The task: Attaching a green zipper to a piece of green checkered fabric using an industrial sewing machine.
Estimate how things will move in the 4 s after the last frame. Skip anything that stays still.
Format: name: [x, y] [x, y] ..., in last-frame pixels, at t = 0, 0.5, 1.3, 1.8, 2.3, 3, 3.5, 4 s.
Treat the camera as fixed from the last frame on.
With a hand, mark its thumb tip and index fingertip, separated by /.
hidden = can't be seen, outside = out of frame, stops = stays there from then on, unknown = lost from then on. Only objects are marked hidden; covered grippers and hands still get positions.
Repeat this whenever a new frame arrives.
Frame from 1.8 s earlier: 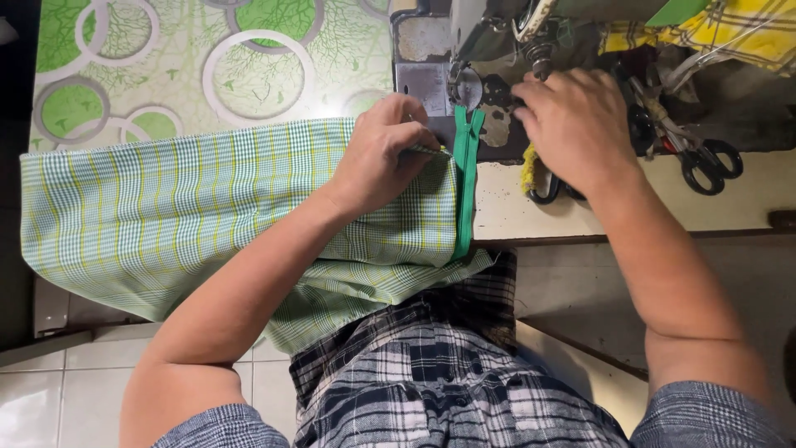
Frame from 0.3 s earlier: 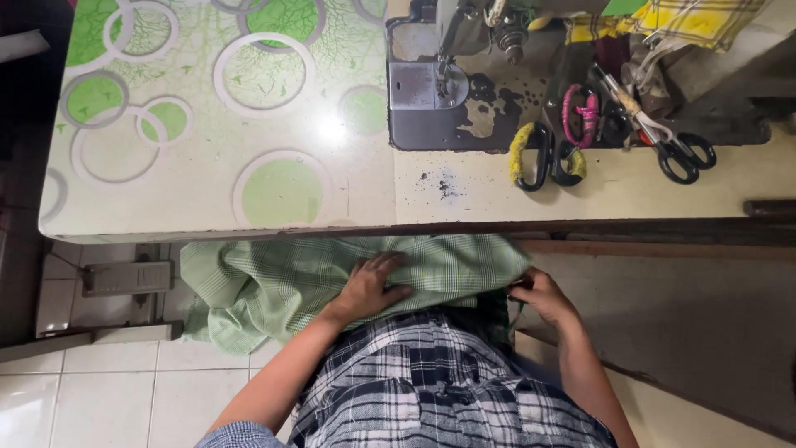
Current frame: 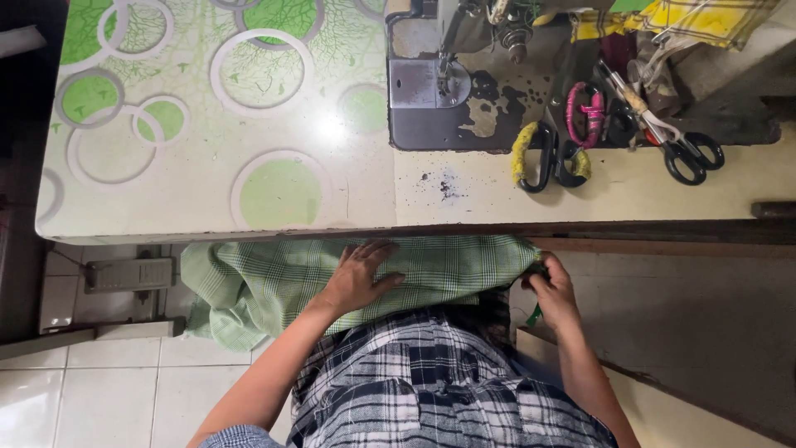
green checkered fabric: [330, 276] [329, 276] [357, 282] stops
green zipper: [535, 311] [448, 259] [457, 276] stops
left hand: [405, 280]/[398, 248] [406, 290]/[401, 262] [395, 234]/[410, 208] [405, 71]/[413, 65] [456, 17]/outside outside outside [446, 21]/[454, 6]
right hand: [527, 276]/[525, 262] [456, 292]/[442, 284] [535, 195]/[526, 172] [463, 80]/[467, 82] [485, 57]/[530, 78] [506, 90]/[509, 81] outside/[756, 163] unknown

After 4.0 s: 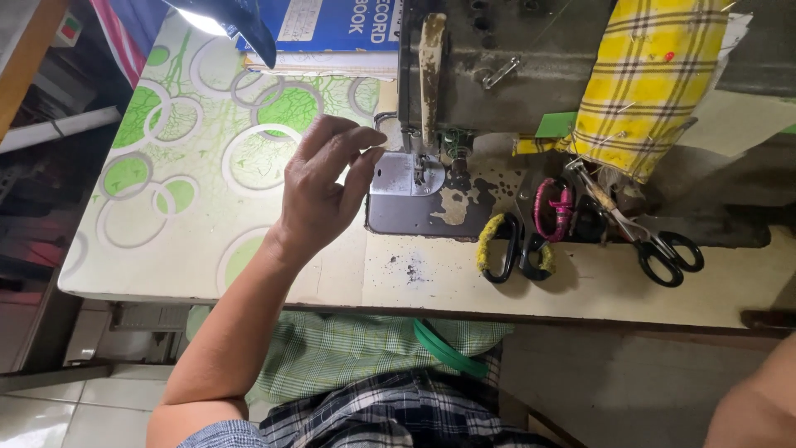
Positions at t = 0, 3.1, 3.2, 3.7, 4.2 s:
left hand: [375, 148]/[383, 136] [237, 389]/[237, 389] [262, 397]/[262, 398] [356, 268]/[366, 214] [405, 151]/[408, 158]

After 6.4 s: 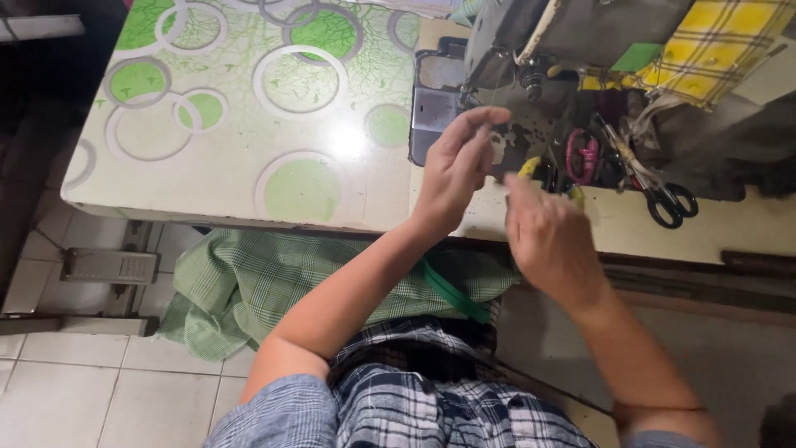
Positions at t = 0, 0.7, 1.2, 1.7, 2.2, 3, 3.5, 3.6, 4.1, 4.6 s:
yellow-handled shears: [545, 174] [545, 174] [545, 174] [545, 174] [564, 170] [505, 249] [522, 281] [526, 280] [536, 247] [592, 135]
thin sewing thread: hidden [489, 204] [451, 180] [459, 172] [408, 150] stops
left hand: [481, 127]/[503, 113] [468, 268]/[494, 261] [333, 146]/[358, 129] [378, 100]/[385, 69] [554, 168]/[561, 157] [501, 281]/[521, 238] [524, 324]/[535, 301] [525, 322]/[536, 299] [499, 275]/[549, 221] [590, 132]/[594, 116]
right hand: [510, 205]/[504, 179] [464, 327]/[461, 332] [569, 225]/[572, 225] [571, 208]/[572, 207] [567, 212]/[567, 213] [569, 206]/[573, 208] [570, 208]/[572, 211] [569, 208]/[573, 212] [704, 234]/[705, 245] [572, 206]/[572, 195]

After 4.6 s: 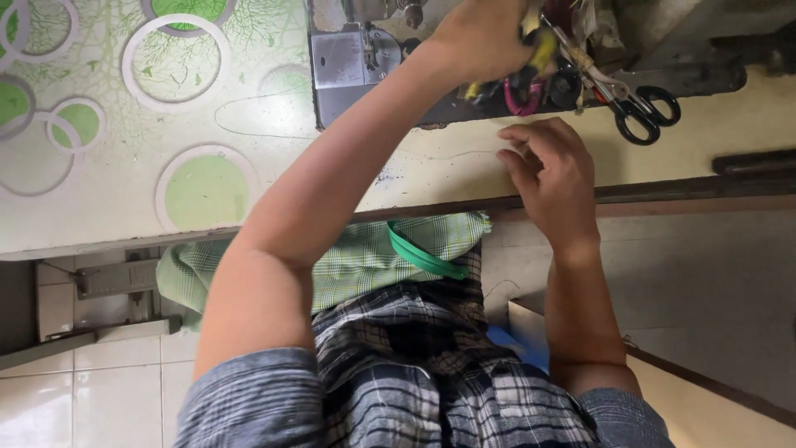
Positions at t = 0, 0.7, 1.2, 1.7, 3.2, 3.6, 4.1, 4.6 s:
thin sewing thread: [276, 134] [256, 135] [226, 128] [210, 111] [233, 101] [234, 100] [246, 87] [246, 85]
left hand: [522, 48]/[527, 24] [541, 138]/[535, 96] [389, 135]/[396, 135] [350, 95]/[355, 95] [358, 61]/[357, 58] [361, 57]/[359, 53] [348, 43]/[347, 41] [352, 46]/[351, 43]
right hand: [501, 151]/[500, 138] [498, 151]/[505, 148] [410, 103]/[413, 96] [421, 22]/[434, 26] [366, 59]/[371, 55] [366, 51]/[374, 50] [375, 37]/[370, 38] [372, 39]/[365, 41]

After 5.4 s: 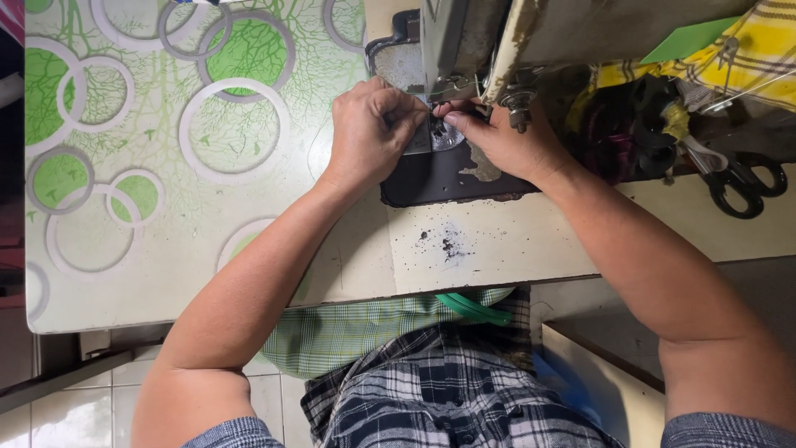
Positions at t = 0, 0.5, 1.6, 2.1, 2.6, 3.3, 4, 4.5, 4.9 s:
thin sewing thread: [312, 149] [311, 149] [311, 150] [311, 151] [310, 149] [310, 152] [312, 151] [309, 159] [306, 165]
left hand: [422, 113]/[421, 112] [426, 113]/[425, 113] [424, 112]/[424, 112] [426, 116]/[427, 113] [426, 115]/[427, 115] [428, 116]/[427, 113] [431, 115]/[429, 113] [412, 114]/[406, 118] [404, 146]/[404, 146]
right hand: [448, 114]/[440, 112] [449, 114]/[442, 113] [447, 116]/[442, 114] [448, 116]/[444, 111] [454, 110]/[470, 96] [475, 121]/[472, 110] [443, 116]/[446, 112] [560, 87]/[563, 62] [488, 186]/[493, 194]

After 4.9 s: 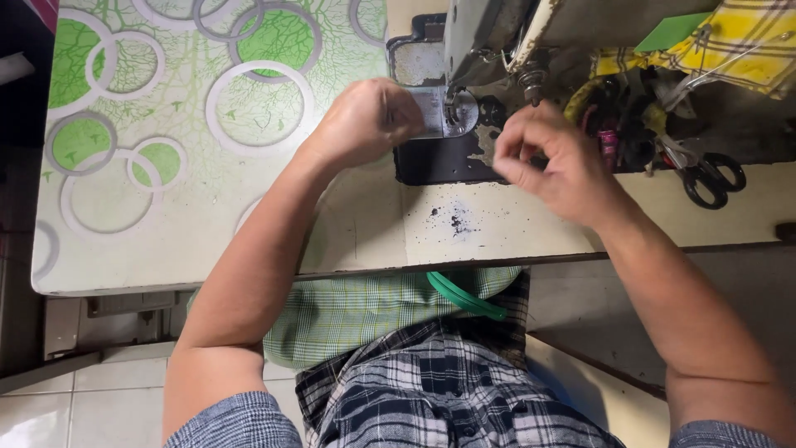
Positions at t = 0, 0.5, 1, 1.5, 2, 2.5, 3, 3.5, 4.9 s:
thin sewing thread: [330, 138] [327, 145] [327, 140] [329, 140] [331, 136] [331, 133] [329, 120] [328, 117] [332, 111]
left hand: [422, 125]/[422, 125] [461, 146]/[462, 141] [440, 110]/[448, 118] [436, 107]/[437, 104] [439, 107]/[438, 106] [435, 107]/[437, 101] [442, 100]/[438, 100] [444, 105]/[441, 106] [448, 101]/[445, 101]
right hand: [499, 159]/[504, 164] [469, 136]/[473, 130] [468, 95]/[465, 91] [462, 103]/[458, 97] [460, 101]/[452, 102] [459, 102]/[449, 100] [460, 103]/[448, 102] stops

